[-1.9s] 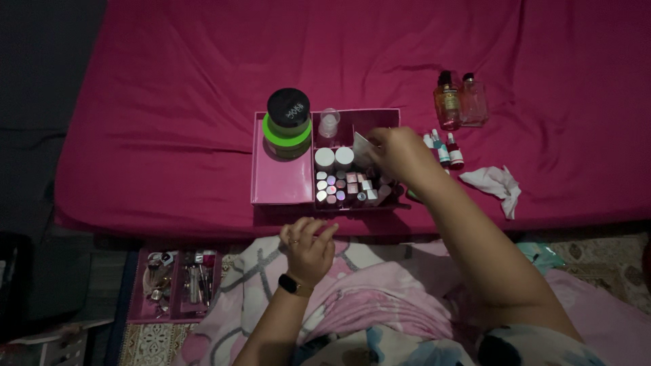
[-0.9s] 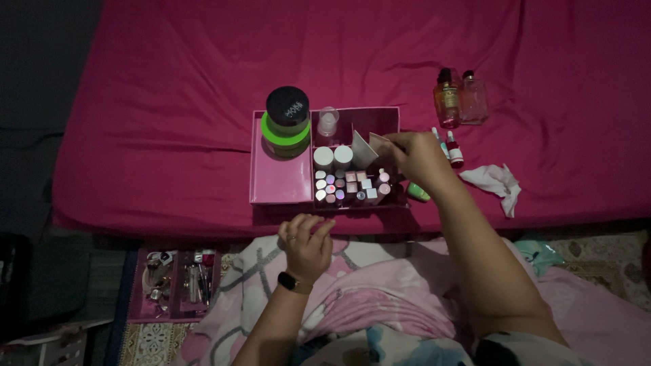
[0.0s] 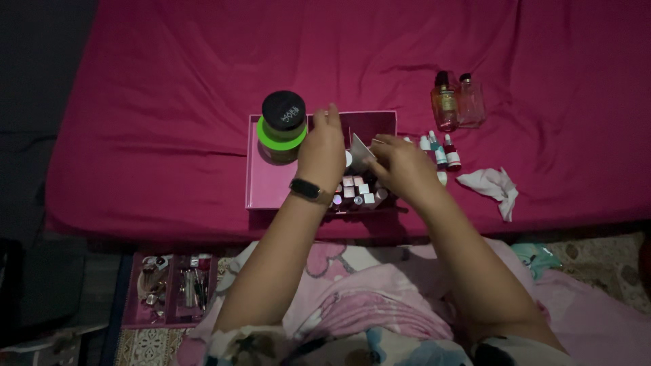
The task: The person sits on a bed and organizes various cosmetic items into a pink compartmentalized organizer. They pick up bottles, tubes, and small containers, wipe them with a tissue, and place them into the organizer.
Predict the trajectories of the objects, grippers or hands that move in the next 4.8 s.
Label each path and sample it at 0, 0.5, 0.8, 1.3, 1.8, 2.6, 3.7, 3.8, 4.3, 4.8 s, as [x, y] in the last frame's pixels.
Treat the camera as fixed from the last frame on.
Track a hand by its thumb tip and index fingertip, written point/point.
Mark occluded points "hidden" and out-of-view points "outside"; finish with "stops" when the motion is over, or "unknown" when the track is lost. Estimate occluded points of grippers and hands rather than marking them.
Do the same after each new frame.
white tube with teal cap: [360, 153] [375, 133] [351, 105] [317, 125] [322, 126] stops
beige cosmetic tube: [377, 145] [373, 127] [369, 114] [354, 119] [341, 123] stops
pink spray bottle with clear cap: [325, 121] [327, 114] [289, 123] [268, 158] [284, 149] [300, 143] [326, 158] stops
white-capped bottle: [321, 159] [321, 159] [321, 159] [321, 159] [321, 159] [344, 155] stops
white-capped bottle: [347, 159] [347, 159] [347, 159] [347, 159] [347, 159] hidden hidden [365, 155] [361, 159] [364, 160]
left hand: [335, 138]/[329, 105] [332, 122]/[320, 104] [301, 128]/[277, 101] [270, 165]/[249, 133] [293, 157]/[275, 128] [311, 152]/[295, 119] [325, 166]/[327, 138] [323, 164]/[326, 136] [311, 189]/[303, 157] [330, 226]/[327, 210]
right hand: [370, 162]/[373, 149] [396, 130]/[396, 122] [371, 103]/[373, 92] [328, 126]/[331, 127] [347, 155]/[356, 141] [350, 166]/[351, 141] [343, 169]/[338, 142] [348, 169]/[343, 135] [359, 173]/[355, 152] [369, 159]/[370, 142]

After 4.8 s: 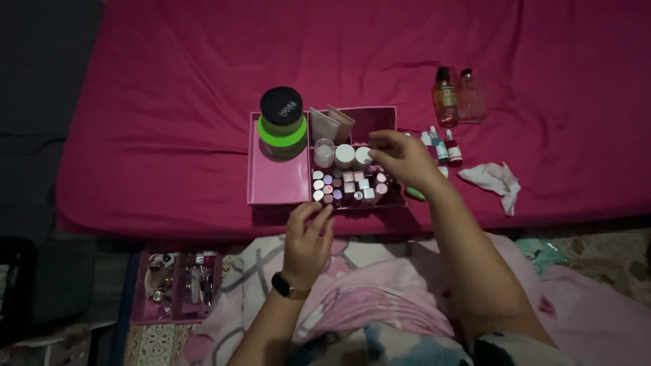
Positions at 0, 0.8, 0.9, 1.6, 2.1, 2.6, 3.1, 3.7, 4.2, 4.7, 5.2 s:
amber bottle with black pump: [445, 99] [445, 99] [444, 84] [446, 89] [454, 171] [445, 168] [391, 120] [370, 123] [366, 127] [366, 127] [374, 122]
crumpled white tissue: [494, 181] [494, 181] [494, 181] [494, 181] [494, 181] [494, 181] [494, 181] [494, 181] [494, 181] [477, 177] [461, 168]
left hand: [332, 222]/[329, 206] [350, 240]/[354, 226] [349, 239]/[352, 225] [357, 228]/[358, 214] [415, 195]/[404, 142] [388, 200]/[378, 164] [368, 244]/[378, 228] [367, 237]/[373, 228] [367, 236]/[373, 227] [384, 219]/[388, 206] [378, 130]/[364, 120]
right hand: [370, 156]/[371, 139] [433, 108]/[452, 100] [423, 110]/[450, 96] [439, 110]/[431, 96] [434, 161]/[427, 132] [424, 153]/[452, 110] [375, 121]/[388, 88] [363, 132]/[375, 103] [410, 105]/[410, 94] [475, 180]/[490, 163] [463, 169]/[462, 158]

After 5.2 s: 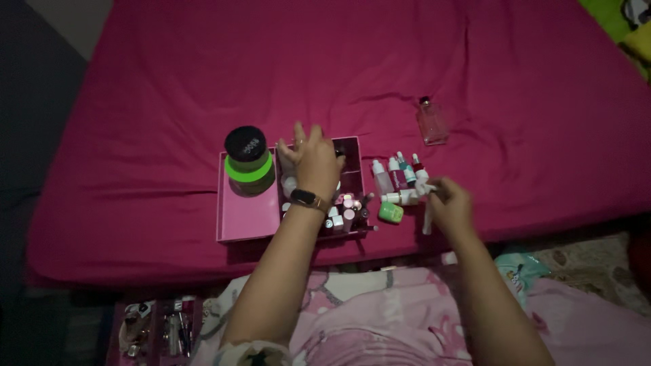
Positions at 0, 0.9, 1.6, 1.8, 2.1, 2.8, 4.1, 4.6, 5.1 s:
amber bottle with black pump: [339, 157] [360, 237] [362, 250] [366, 254] [362, 257] [357, 244] [353, 249] [342, 239] [330, 232]
crumpled white tissue: [425, 194] [382, 270] [376, 279] [390, 294] [378, 290] [377, 275] [358, 245] [341, 271] [357, 282]
left hand: [344, 164]/[330, 156] [384, 236]/[367, 211] [380, 245]/[369, 230] [385, 266]/[368, 234] [390, 260]/[368, 232] [374, 247]/[358, 221] [340, 214]/[352, 197] [317, 195]/[347, 183] [297, 187]/[321, 171]
right hand: [432, 194]/[429, 183] [394, 249]/[375, 236] [393, 262]/[385, 246] [397, 257]/[390, 251] [392, 261]/[381, 245] [386, 252]/[375, 241] [370, 241]/[361, 224] [352, 270]/[344, 256] [346, 311]/[329, 297]

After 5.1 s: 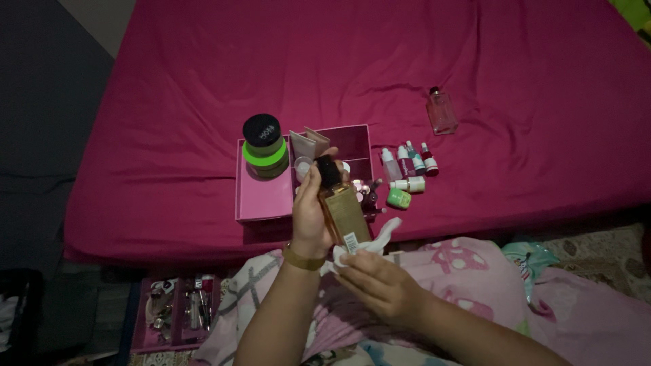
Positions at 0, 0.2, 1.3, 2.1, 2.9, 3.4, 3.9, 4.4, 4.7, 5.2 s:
amber bottle with black pump: [343, 208] [347, 218] [353, 208] [366, 200] [348, 214] [339, 204] [319, 207] [327, 212] [336, 210] [349, 225]
crumpled white tissue: [368, 246] [359, 212] [352, 214] [347, 206] [365, 206] [347, 223] [355, 223] [370, 234] [375, 224] [361, 202]
left hand: [312, 165]/[334, 151] [323, 170]/[347, 158] [330, 194]/[351, 181] [352, 231]/[366, 205] [358, 237]/[344, 176] [315, 199]/[339, 187] [288, 190]/[315, 185] [297, 189]/[319, 182] [309, 192]/[329, 185] [329, 207]/[352, 193]
right hand: [357, 285]/[341, 269] [355, 269]/[354, 227] [350, 280]/[353, 220] [362, 237]/[352, 215] [364, 237]/[362, 211] [340, 269]/[339, 233] [349, 275]/[356, 232] [343, 295]/[350, 242] [369, 287]/[363, 232] [374, 277]/[363, 207]

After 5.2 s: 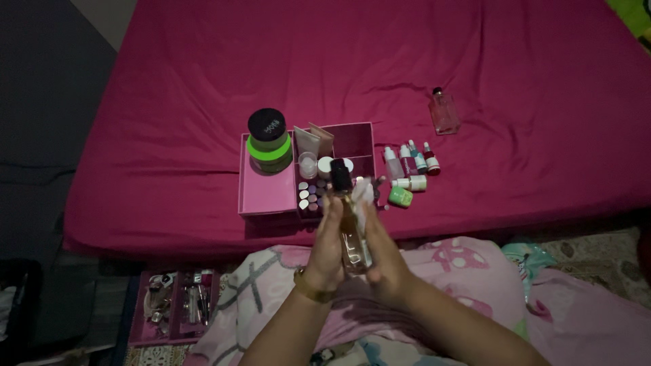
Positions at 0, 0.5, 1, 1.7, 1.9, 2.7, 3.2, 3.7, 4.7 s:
amber bottle with black pump: [350, 222] [358, 225] [358, 228] [354, 210] [337, 197] [352, 121] [358, 130] [351, 133] hidden
crumpled white tissue: [363, 199] [377, 188] [379, 198] [373, 196] [358, 227] [412, 162] [388, 151] [406, 156] [406, 156]
left hand: [330, 204]/[353, 191] [336, 204]/[365, 200] [339, 211]/[364, 199] [368, 220]/[352, 179] [348, 205]/[320, 173] [371, 130]/[347, 105] [368, 139]/[350, 105] [356, 154]/[354, 130] [348, 147]/[350, 115]
right hand: [374, 273]/[364, 205] [376, 262]/[369, 195] [381, 269]/[383, 209] [366, 227]/[364, 205] [373, 242]/[364, 231] [418, 148]/[416, 140] [386, 154]/[379, 136] [361, 157]/[359, 148] [339, 172]/[355, 156]

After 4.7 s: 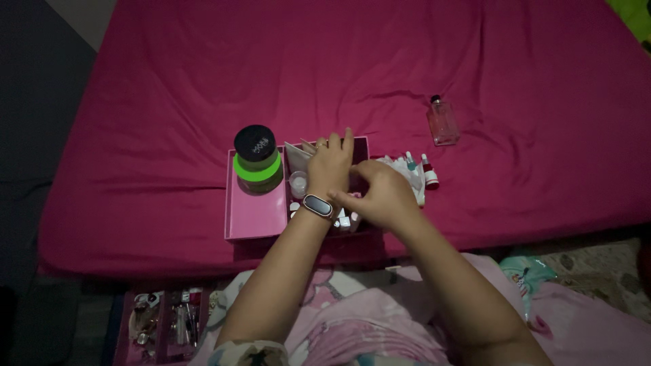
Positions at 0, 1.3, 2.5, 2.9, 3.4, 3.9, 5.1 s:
crumpled white tissue: [409, 176] [409, 176] [405, 188] [357, 309] [363, 278] [277, 258] [306, 282]
clear glass perfume bottle: [441, 122] [444, 115] [348, 227] [334, 276] [329, 341] [285, 294] [303, 247]
left hand: [342, 160]/[345, 126] [374, 179]/[361, 147] [319, 203]/[356, 200] [307, 232]/[345, 225] [307, 276]/[348, 261] [262, 253]/[280, 225] [283, 231]/[301, 210]
right hand: [332, 197]/[350, 175] [434, 131]/[456, 126] [423, 190]/[418, 178] [376, 289]/[361, 269] [370, 287]/[364, 271] [293, 274]/[274, 260] [317, 279]/[303, 276]

